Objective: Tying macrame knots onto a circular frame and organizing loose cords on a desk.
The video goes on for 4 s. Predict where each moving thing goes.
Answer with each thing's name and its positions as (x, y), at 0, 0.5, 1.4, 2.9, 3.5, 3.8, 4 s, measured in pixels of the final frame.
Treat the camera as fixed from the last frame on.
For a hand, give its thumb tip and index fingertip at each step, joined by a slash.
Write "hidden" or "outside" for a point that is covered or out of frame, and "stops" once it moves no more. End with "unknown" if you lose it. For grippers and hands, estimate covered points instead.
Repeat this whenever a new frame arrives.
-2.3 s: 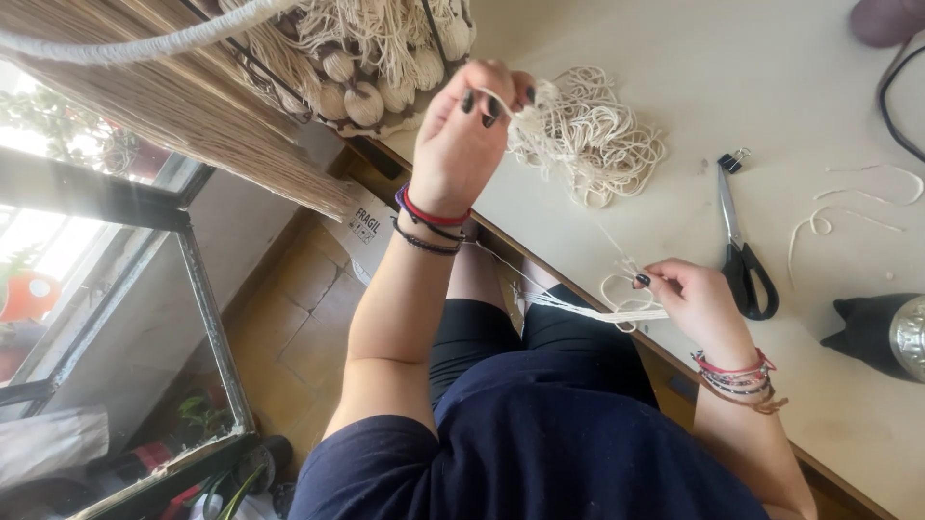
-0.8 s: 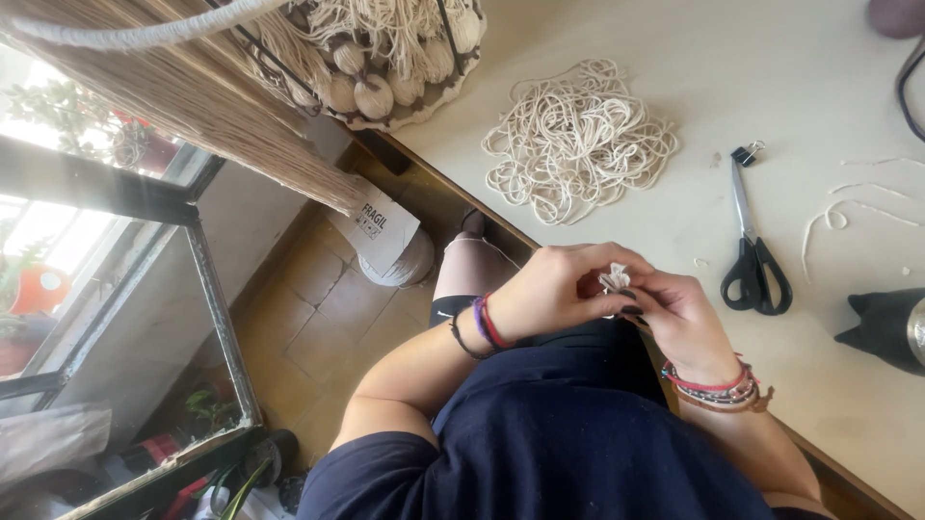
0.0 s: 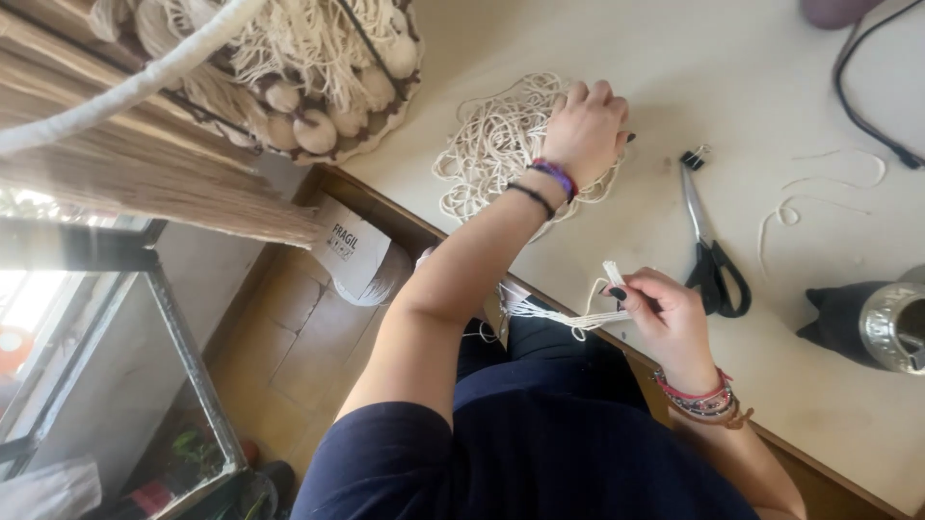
bundle of cream cords: (600, 319) (620, 316) (577, 266) (636, 306) (614, 310) (608, 298) (617, 306)
tangled pile of cream cords: (513, 147) (513, 147) (513, 147) (531, 189) (519, 214) (524, 217) (531, 192)
left hand: (622, 131)/(615, 120) (622, 108)/(625, 109) (643, 170)/(647, 97) (541, 166)/(556, 166) (572, 165)/(584, 173) (628, 156)/(607, 180) (601, 57)/(596, 97)
right hand: (618, 288)/(605, 289) (641, 276)/(628, 282) (653, 190)/(630, 194) (702, 241)/(688, 252) (642, 253)/(632, 268) (635, 237)/(621, 243) (637, 255)/(620, 262)

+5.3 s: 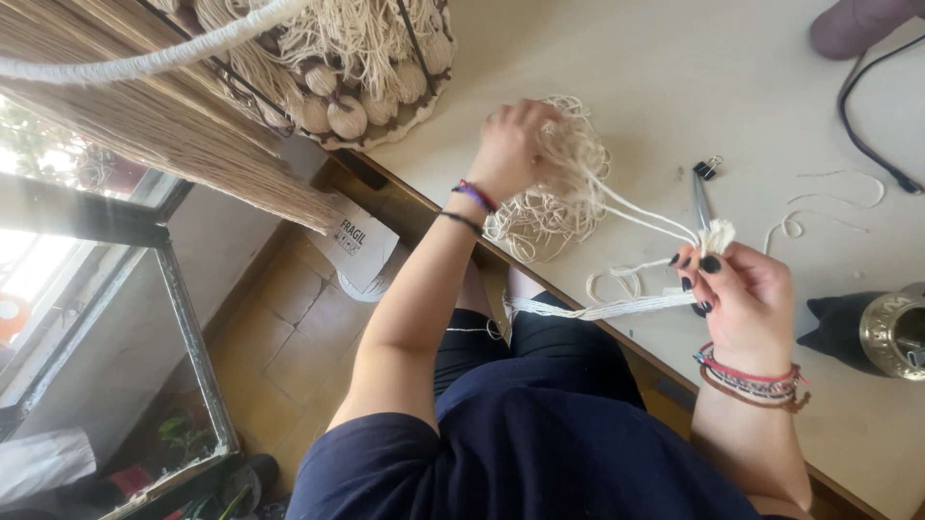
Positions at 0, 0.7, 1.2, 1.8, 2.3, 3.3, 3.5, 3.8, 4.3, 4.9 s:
bundle of cream cords: (647, 305) (645, 321) (605, 317) (589, 314) (596, 299) (602, 310) (613, 317) (614, 325) (619, 327) (643, 251)
tangled pile of cream cords: (552, 181) (520, 116) (540, 144) stops
left hand: (523, 150)/(555, 133) (533, 165)/(578, 150) (538, 292)/(534, 313) (486, 135)/(485, 147) (536, 39)/(545, 44) (605, 62)/(615, 57) (617, 85)/(617, 79) (608, 90)/(627, 80) (583, 106)/(631, 90) (707, 189)/(720, 100)
right hand: (707, 258)/(688, 267) (712, 300)/(695, 314) (662, 313)/(651, 337) (640, 290)/(630, 316) (628, 276)/(622, 296) (637, 281)/(627, 293) (656, 286)/(641, 296) (656, 291)/(644, 306) (656, 295)/(645, 310) (739, 179)/(713, 194)

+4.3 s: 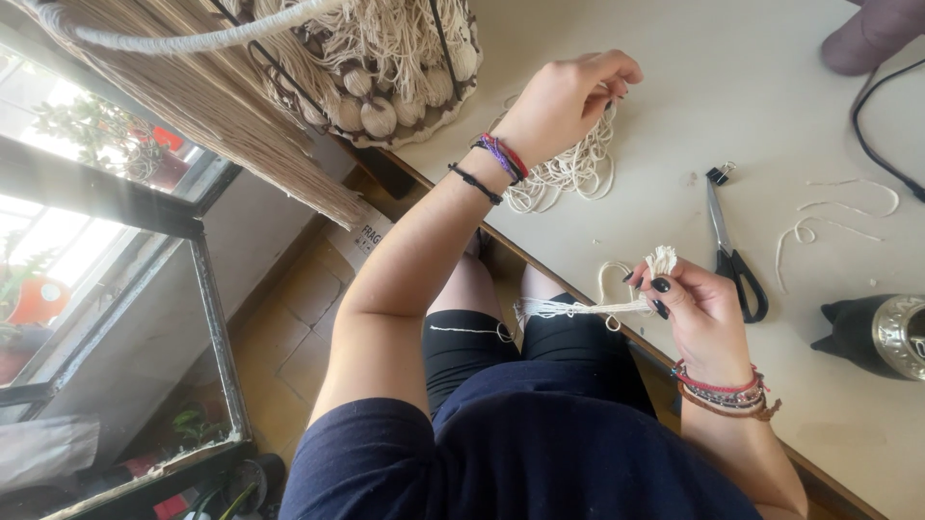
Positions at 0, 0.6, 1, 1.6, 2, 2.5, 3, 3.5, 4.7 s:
bundle of cream cords: (619, 308) (639, 224) (623, 239) (660, 305) (640, 282) (645, 294) (646, 298) (638, 282) (616, 284)
left hand: (589, 100)/(632, 83) (691, 154)/(700, 72) (649, 145)/(679, 67) (568, 86)/(572, 103) (643, 183)/(640, 202) outside/(650, 13) (625, 23)/(656, 32) (615, 164)/(612, 180) (631, 264)/(630, 237)
right hand: (654, 277)/(644, 292) (724, 153)/(703, 171) (677, 160)/(658, 178) (709, 246)/(692, 244) (677, 221)/(664, 234) (677, 246)/(654, 245) (690, 247)/(672, 245) (694, 225)/(682, 244) (637, 251)/(627, 268)

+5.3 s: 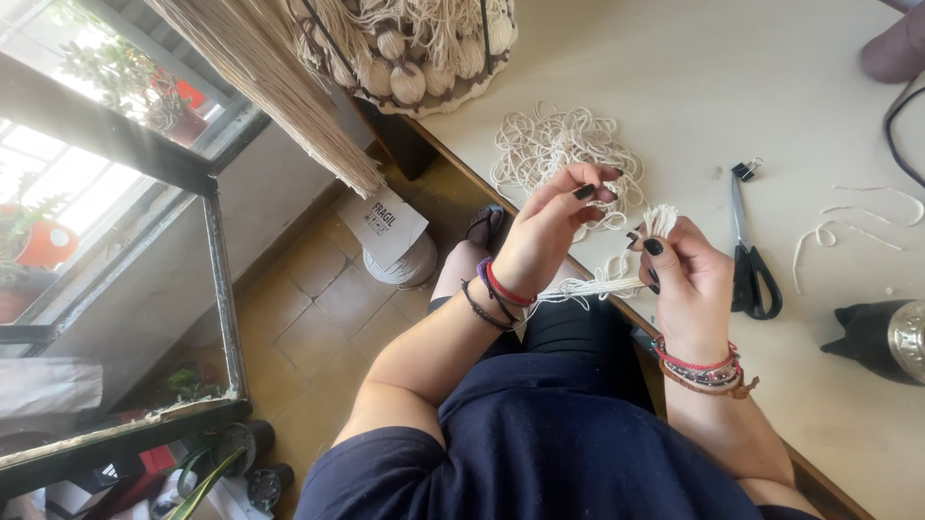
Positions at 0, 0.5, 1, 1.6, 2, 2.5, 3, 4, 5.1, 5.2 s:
bundle of cream cords: (614, 286) (617, 275) (577, 237) (584, 134) (568, 162) (385, 72) (358, 142) (399, 176) (350, 205) (357, 187)
left hand: (589, 196)/(609, 188) (630, 228)/(655, 242) (537, 152)/(550, 183) outside/(477, 50) unknown
right hand: (653, 229)/(636, 255) (625, 232)/(619, 255) (595, 253)/(601, 267) (660, 180)/(631, 175) (630, 258)/(629, 240) (482, 167)/(483, 196) (552, 209)/(549, 247) (456, 182)/(437, 157) (410, 182)/(398, 156) (413, 187)/(402, 160)

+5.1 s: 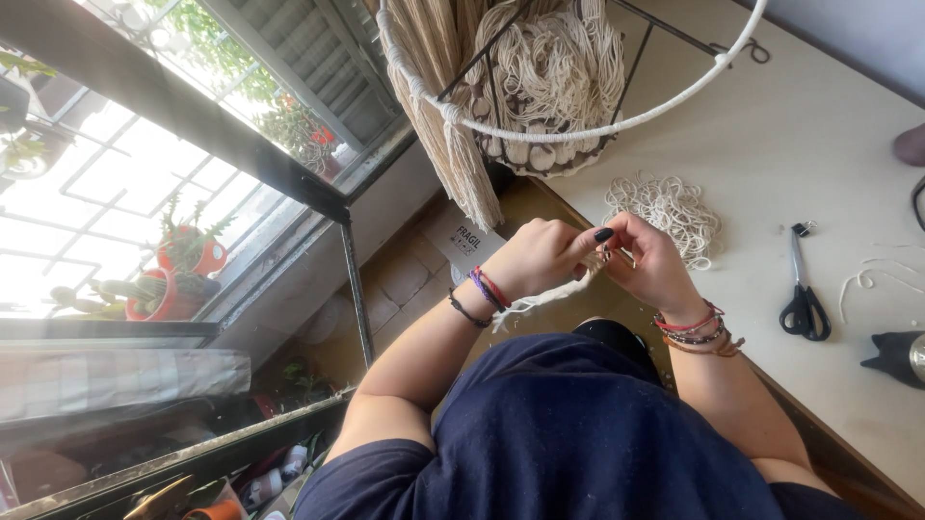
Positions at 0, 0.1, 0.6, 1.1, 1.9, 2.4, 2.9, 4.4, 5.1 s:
bundle of cream cords: (585, 274) (589, 264) (571, 254) (569, 246) (576, 248) (610, 246) (567, 237) (621, 207) (605, 184)
left hand: (605, 224)/(581, 271) (599, 222)/(579, 274) (552, 192)/(554, 251) (560, 192)/(572, 254) (563, 196)/(570, 253) (615, 210)/(617, 262) (494, 172)/(495, 221) (566, 169)/(599, 217) (587, 198)/(596, 211)
right hand: (606, 257)/(602, 243) (604, 258)/(600, 243) (594, 273)/(600, 267) (627, 273)/(631, 251) (587, 277)/(579, 277) (610, 280)/(602, 224) (679, 286)/(672, 290) (685, 259)/(686, 281) (638, 257)/(645, 285)

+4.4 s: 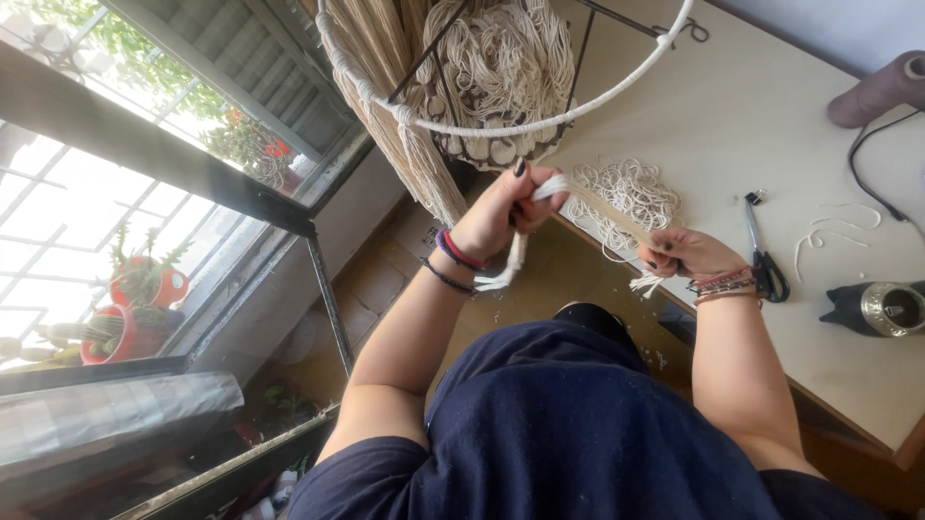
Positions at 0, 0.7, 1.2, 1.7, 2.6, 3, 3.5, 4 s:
bundle of cream cords: (585, 198) (567, 177) (494, 183) (467, 202) (474, 219) (478, 221) (490, 214) (500, 211)
left hand: (527, 166)/(565, 210) (550, 194)/(560, 206) (400, 106)/(406, 123) (319, 138)/(322, 157) (325, 167)/(328, 184) (324, 171)/(327, 187) (331, 181)/(342, 182) (344, 185)/(348, 188)
right hand: (652, 242)/(655, 263) (607, 245)/(616, 272) (607, 249)/(605, 276) (623, 233)/(636, 249) (627, 238)/(634, 263) (632, 237)/(639, 260) (654, 236)/(655, 257) (673, 234)/(666, 254)

